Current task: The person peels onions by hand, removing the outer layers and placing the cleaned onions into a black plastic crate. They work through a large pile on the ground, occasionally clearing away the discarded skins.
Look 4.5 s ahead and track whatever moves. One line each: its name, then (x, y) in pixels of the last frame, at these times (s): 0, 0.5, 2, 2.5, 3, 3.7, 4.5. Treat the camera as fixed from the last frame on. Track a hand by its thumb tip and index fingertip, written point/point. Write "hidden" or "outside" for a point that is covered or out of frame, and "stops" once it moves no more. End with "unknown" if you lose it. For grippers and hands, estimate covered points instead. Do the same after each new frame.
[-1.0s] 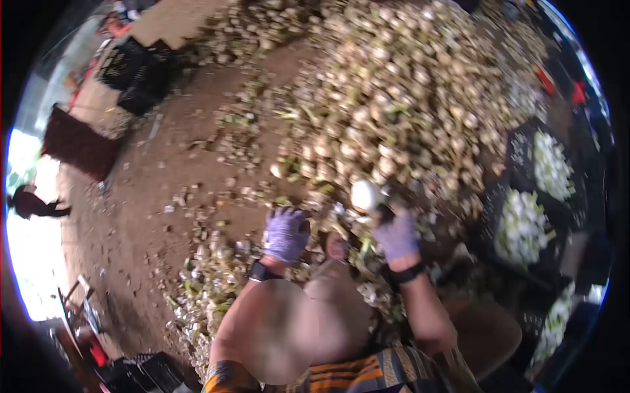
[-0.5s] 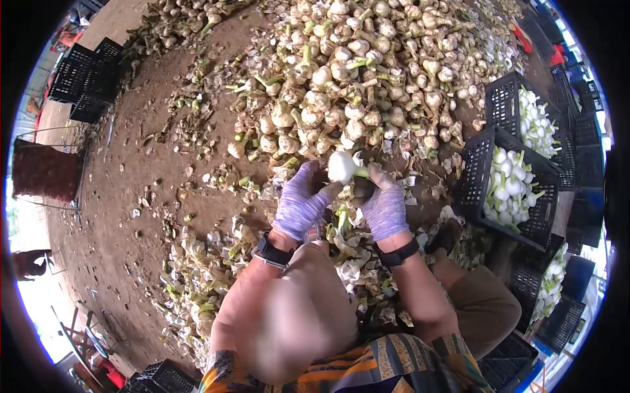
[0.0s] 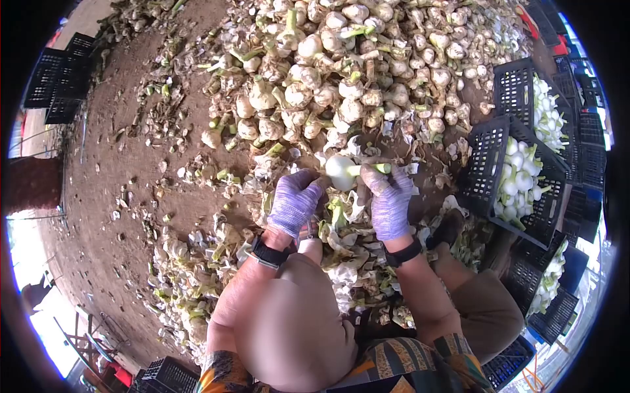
white onion with green stem: (341, 172) (532, 154) hidden hidden hidden hidden hidden
onion with short green stem: hidden hidden (341, 182) (336, 174) (332, 174) (371, 160) hidden
left hand: (327, 178)/(328, 180) (314, 173)/(318, 160) (359, 200)/(339, 169) (329, 172)/(337, 162) (334, 171)/(339, 167) (313, 212)/(322, 204) (280, 148)/(270, 128)
right hand: (368, 170)/(369, 164) (522, 172)/(513, 158) (355, 170)/(352, 166) (354, 177)/(352, 162) (361, 171)/(361, 161) (388, 155)/(378, 153) (363, 180)/(355, 177)

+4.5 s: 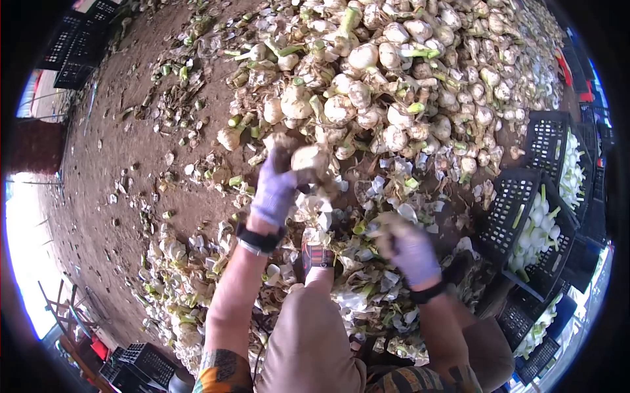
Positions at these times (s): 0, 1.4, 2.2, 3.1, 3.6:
large onion with thick stem: (309, 161) (344, 210) (382, 224) (386, 209) (397, 210)
left hand: (314, 174)/(304, 146) (356, 229)/(344, 191) (343, 201)/(340, 186) (375, 225)/(372, 223) (344, 244)/(346, 238)
right hand: (397, 223)/(388, 217) (366, 227)/(367, 214) (405, 210)/(400, 203) (415, 206)/(411, 203) (427, 195)/(421, 202)

